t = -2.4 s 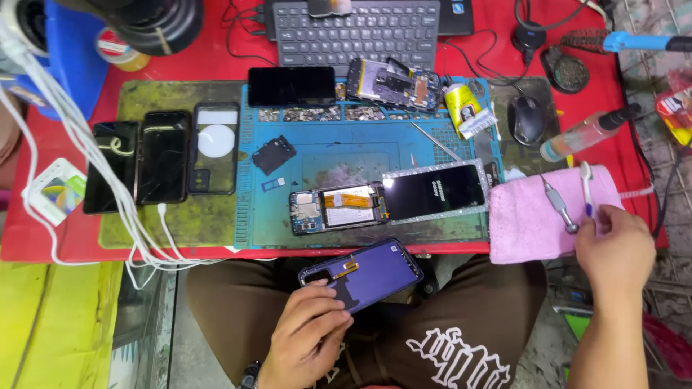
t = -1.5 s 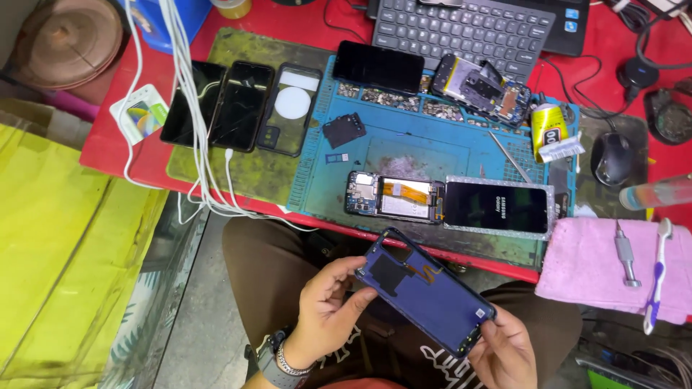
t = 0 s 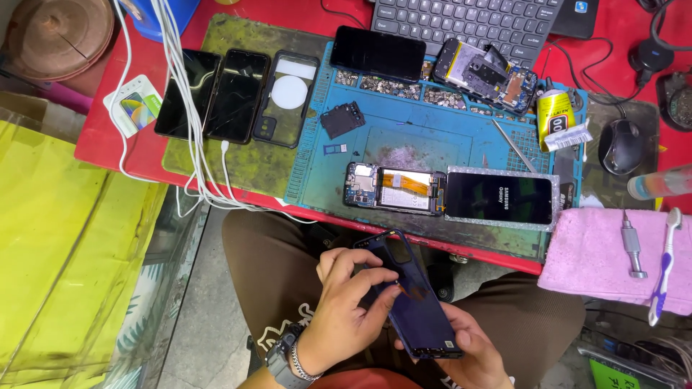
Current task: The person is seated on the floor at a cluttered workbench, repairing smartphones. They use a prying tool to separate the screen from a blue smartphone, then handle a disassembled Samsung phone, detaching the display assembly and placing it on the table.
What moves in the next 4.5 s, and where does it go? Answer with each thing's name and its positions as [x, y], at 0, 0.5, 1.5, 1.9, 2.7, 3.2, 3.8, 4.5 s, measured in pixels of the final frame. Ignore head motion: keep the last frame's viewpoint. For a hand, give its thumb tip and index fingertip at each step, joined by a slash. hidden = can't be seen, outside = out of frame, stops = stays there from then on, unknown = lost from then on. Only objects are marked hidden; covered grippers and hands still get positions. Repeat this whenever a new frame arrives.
blue phone back cover: [411, 295] [402, 286] [406, 275] [401, 278] [396, 292] [397, 302] [396, 328] [416, 330]
left hand: [395, 287]/[394, 277] [396, 295]/[400, 287] [392, 293]/[389, 297] [392, 292]/[391, 296] [400, 289]/[398, 274] [392, 288]/[394, 276] [373, 283]/[388, 287] [379, 291]/[390, 301]
right hand: [458, 333]/[408, 305] [436, 345]/[416, 306] [408, 331]/[430, 292] [410, 335]/[420, 298] [439, 332]/[407, 317] [446, 319]/[394, 309] [467, 332]/[437, 313] [496, 311]/[450, 307]

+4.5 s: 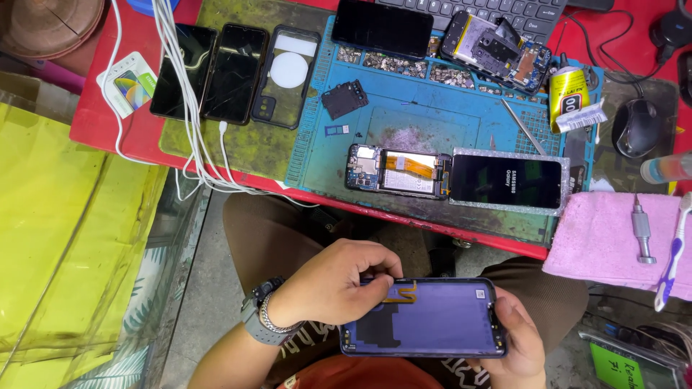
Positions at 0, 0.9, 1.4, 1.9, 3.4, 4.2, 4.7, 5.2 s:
left hand: [385, 278]/[396, 288] [384, 285]/[392, 286] [395, 284]/[397, 285] [391, 283]/[388, 286] [397, 285]/[407, 281] [397, 287]/[396, 291] [387, 276]/[408, 270] [391, 279]/[406, 273]
right hand: [503, 298]/[456, 294] [497, 296]/[455, 297] [496, 299]/[452, 295] [483, 306]/[441, 301] [499, 309]/[457, 301] [484, 326]/[448, 305] [508, 320]/[472, 296] [512, 335]/[493, 304]

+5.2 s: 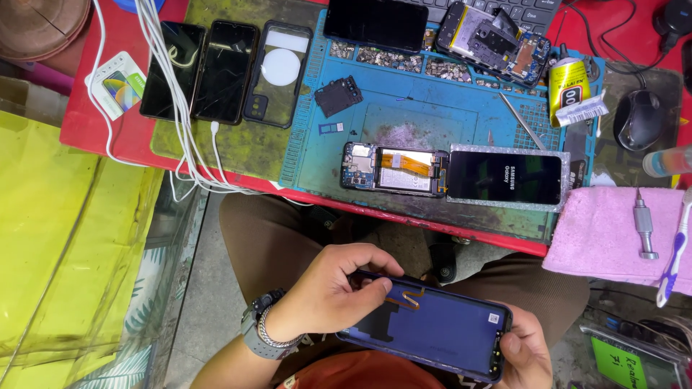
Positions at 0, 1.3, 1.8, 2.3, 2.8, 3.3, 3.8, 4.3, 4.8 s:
blue phone back cover: [425, 325] [426, 324] [419, 332] [420, 328] [421, 327] [421, 325] [416, 321] [415, 318] [412, 317]
left hand: [385, 282]/[400, 276] [401, 281]/[402, 274] [402, 285]/[387, 294] [401, 287]/[390, 289] [404, 288]/[386, 294] [403, 290]/[389, 289] [405, 282]/[393, 284] [404, 280]/[387, 280] [384, 279]/[405, 276]
right hand: [510, 336]/[490, 303] [489, 347]/[458, 313] [464, 370]/[445, 321] [477, 352]/[458, 305] [479, 354]/[457, 306] [476, 340]/[457, 300] [476, 336]/[455, 297] [479, 330]/[459, 294] [476, 330]/[456, 294]

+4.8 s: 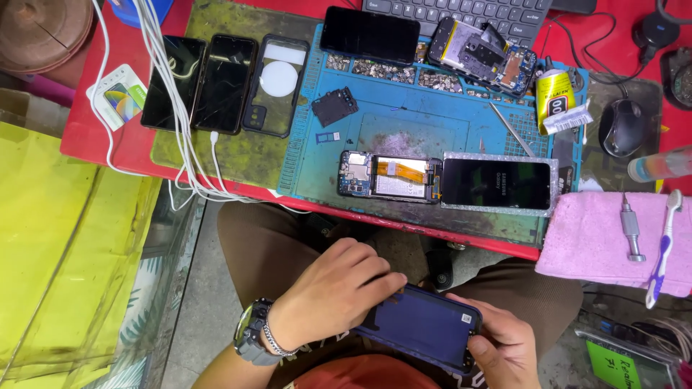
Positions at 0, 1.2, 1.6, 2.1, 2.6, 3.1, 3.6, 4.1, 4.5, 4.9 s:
blue phone back cover: [409, 320] [392, 319] [415, 326] [404, 302] [406, 310] [391, 293] [390, 293] [396, 292] [402, 292] [397, 285]
white and purple toothbrush: [663, 249] [663, 249] [663, 249] [616, 268] [555, 293] [472, 327] [455, 326] [464, 325] [463, 327] [493, 326]
left hand: [381, 283]/[401, 280] [395, 328]/[379, 300] [386, 303]/[380, 274] [387, 316]/[365, 307] [345, 307]/[362, 313] [381, 321]/[369, 303] [366, 299]/[373, 305] [375, 302]/[379, 306] [377, 301]/[383, 306] [372, 295]/[377, 296]
right hand: [472, 332]/[452, 298] [441, 371]/[429, 349] [513, 354]/[471, 314] unknown

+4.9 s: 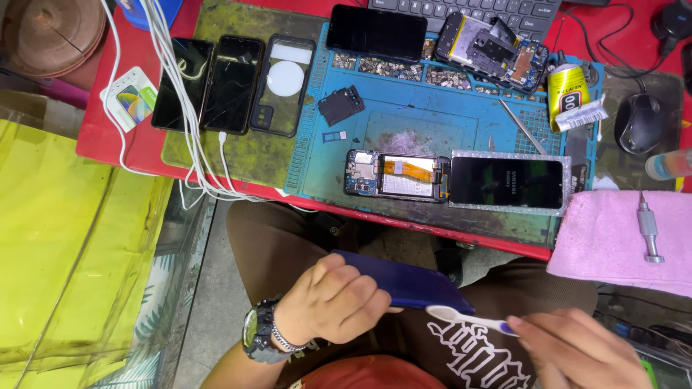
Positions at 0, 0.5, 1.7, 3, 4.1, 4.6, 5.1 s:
blue phone back cover: [402, 283] [407, 290] [415, 303] [411, 297] [410, 294] [399, 294] [399, 292]
white and purple toothbrush: [500, 325] [500, 331] [500, 335] [501, 297] [497, 321] [472, 311] [477, 314]
left hand: [377, 293]/[382, 293] [374, 297]/[382, 298] [394, 289]/[383, 268] [390, 271]/[381, 255] [397, 284]/[351, 290] [396, 292]/[359, 297] [399, 296]/[360, 302]
right hand: [525, 331]/[508, 325] [506, 330]/[504, 329] [461, 319]/[458, 308] [461, 299]/[457, 283] [490, 319]/[487, 298] [476, 317]/[465, 296] [474, 326]/[464, 300]

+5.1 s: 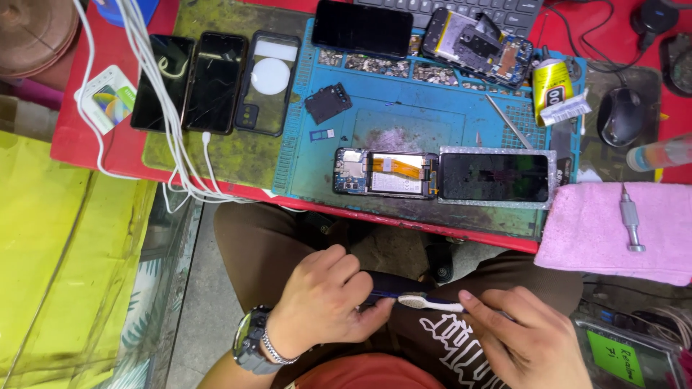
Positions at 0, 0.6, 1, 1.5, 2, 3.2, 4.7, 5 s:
blue phone back cover: [391, 290] [387, 283] [393, 288] [443, 278] [628, 186] [610, 180] stops
white and purple toothbrush: [468, 309] [660, 266] [664, 218] [668, 228] stops
left hand: [391, 294]/[352, 301] [370, 276]/[348, 273] [379, 280]/[368, 269] [419, 281]/[410, 244] [441, 246]/[430, 197] [478, 226]/[459, 182] [475, 220]/[469, 174] [477, 220]/[470, 175]
right hand: [466, 321]/[456, 295] [653, 290]/[665, 264] [666, 226]/[676, 231] [493, 275]/[486, 272] [633, 218]/[613, 219] [627, 217]/[618, 219] stops

